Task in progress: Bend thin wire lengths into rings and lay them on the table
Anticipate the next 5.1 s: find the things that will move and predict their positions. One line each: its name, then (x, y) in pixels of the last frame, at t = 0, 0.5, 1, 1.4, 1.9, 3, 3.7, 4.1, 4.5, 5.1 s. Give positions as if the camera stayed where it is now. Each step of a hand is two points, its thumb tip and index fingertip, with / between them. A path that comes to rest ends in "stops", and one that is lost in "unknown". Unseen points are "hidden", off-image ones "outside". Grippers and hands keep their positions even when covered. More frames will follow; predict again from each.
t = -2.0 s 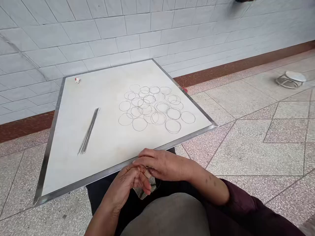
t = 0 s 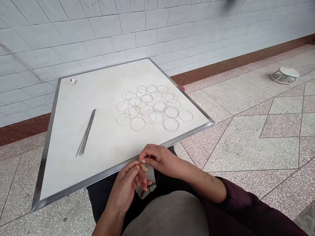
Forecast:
thin wire ring: (150, 172) (153, 176) (154, 177) (155, 178) (155, 178) (156, 181) (142, 172) (139, 167) (139, 162) (141, 159)
left hand: (141, 164)/(145, 171) (144, 170)/(146, 170) (145, 170)/(147, 171) (145, 171)/(148, 171) (147, 171)/(148, 174) (147, 173)/(149, 177) (138, 167)/(135, 170) (133, 170)/(129, 170) (133, 169)/(132, 170) (138, 168)/(137, 171)
right hand: (145, 160)/(141, 164) (144, 164)/(143, 168) (144, 165)/(142, 168) (144, 166)/(143, 170) (146, 167)/(145, 171) (145, 170)/(145, 171) (145, 191)/(133, 156) (144, 192)/(135, 147) (140, 187)/(138, 146) (149, 190)/(139, 140)

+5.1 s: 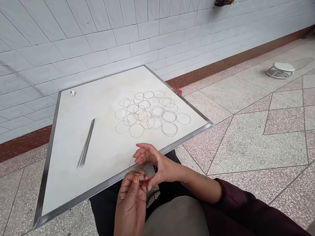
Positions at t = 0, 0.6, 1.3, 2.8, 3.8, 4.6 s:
thin wire ring: (140, 167) (133, 161) (131, 163) (131, 165) (135, 168) (135, 133)
left hand: (137, 177)/(137, 180) (130, 174)/(130, 177) (128, 176)/(129, 175) (125, 176)/(125, 174) (129, 178)/(131, 179) (128, 139)/(131, 143)
right hand: (150, 199)/(138, 148) (140, 182)/(140, 177) (140, 174)/(142, 174) (141, 162)/(144, 165) (142, 162)/(142, 162) (142, 131)/(140, 130)

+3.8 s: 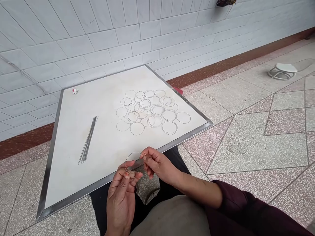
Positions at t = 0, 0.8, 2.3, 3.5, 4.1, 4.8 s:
thin wire ring: (135, 163) (135, 131) (135, 121) (139, 126) stops
left hand: (128, 172)/(131, 174) (128, 136)/(131, 140) (130, 123)/(131, 125) (133, 125)/(134, 129) stops
right hand: (141, 158)/(141, 159) (142, 129)/(140, 128) (140, 117)/(136, 117) (134, 122)/(134, 125) stops

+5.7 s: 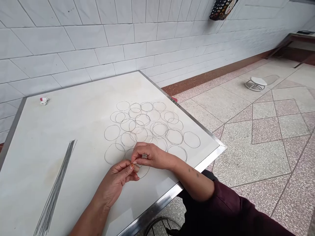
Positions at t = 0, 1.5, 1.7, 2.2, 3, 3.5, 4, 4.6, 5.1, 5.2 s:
thin wire ring: (140, 165) (123, 148) (124, 148) (122, 149) (121, 149) (121, 151) (122, 151) (120, 153) stops
left hand: (133, 165)/(137, 169) (117, 156)/(122, 158) (118, 157)/(121, 159) (116, 156)/(117, 160) (115, 156)/(113, 160) (114, 156)/(113, 160) (115, 156)/(113, 160) (110, 153)/(108, 157) stops
right hand: (134, 163)/(133, 164) (129, 161)/(122, 162) (129, 160)/(122, 163) (127, 164)/(127, 163) (127, 163)/(124, 163) (129, 161)/(124, 164) (126, 163)/(127, 162) (133, 158)/(128, 164) (117, 179)/(114, 137) (119, 179)/(115, 139)

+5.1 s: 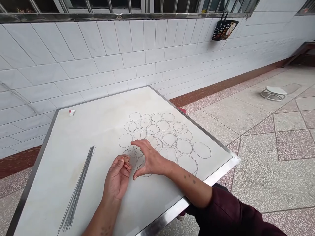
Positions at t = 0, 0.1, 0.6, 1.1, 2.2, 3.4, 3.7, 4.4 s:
thin wire ring: (133, 159) (133, 159) (135, 159) (136, 160) (142, 164) (141, 164) (141, 163) (142, 166)
left hand: (125, 158)/(124, 160) (125, 158)/(124, 161) (128, 159)/(128, 163) (129, 160)/(130, 165) (132, 160)/(137, 165) (132, 163)/(135, 163) (132, 163)/(135, 163) (133, 160)/(139, 166)
right hand: (131, 181)/(130, 143) (133, 182)/(130, 145) (135, 181)/(130, 146) (134, 179)/(129, 151) (137, 159)/(137, 160) (139, 154)/(137, 157) (140, 154)/(138, 157) (137, 159)/(137, 162)

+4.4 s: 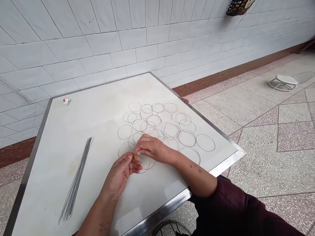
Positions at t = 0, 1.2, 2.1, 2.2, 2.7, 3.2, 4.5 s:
thin wire ring: (142, 160) (143, 164) (147, 164) (147, 164) (147, 164) (136, 150) (139, 147)
left hand: (133, 154)/(138, 159) (136, 159)/(136, 167) (138, 159)/(140, 163) (138, 159)/(139, 163) (136, 159)/(136, 166) (126, 153)/(128, 156) (126, 152)/(128, 150)
right hand: (137, 153)/(136, 156) (138, 156)/(136, 158) (138, 158)/(138, 157) (139, 159)/(139, 157) (139, 155)/(137, 157) (141, 176)/(134, 130) (136, 163)/(133, 135)

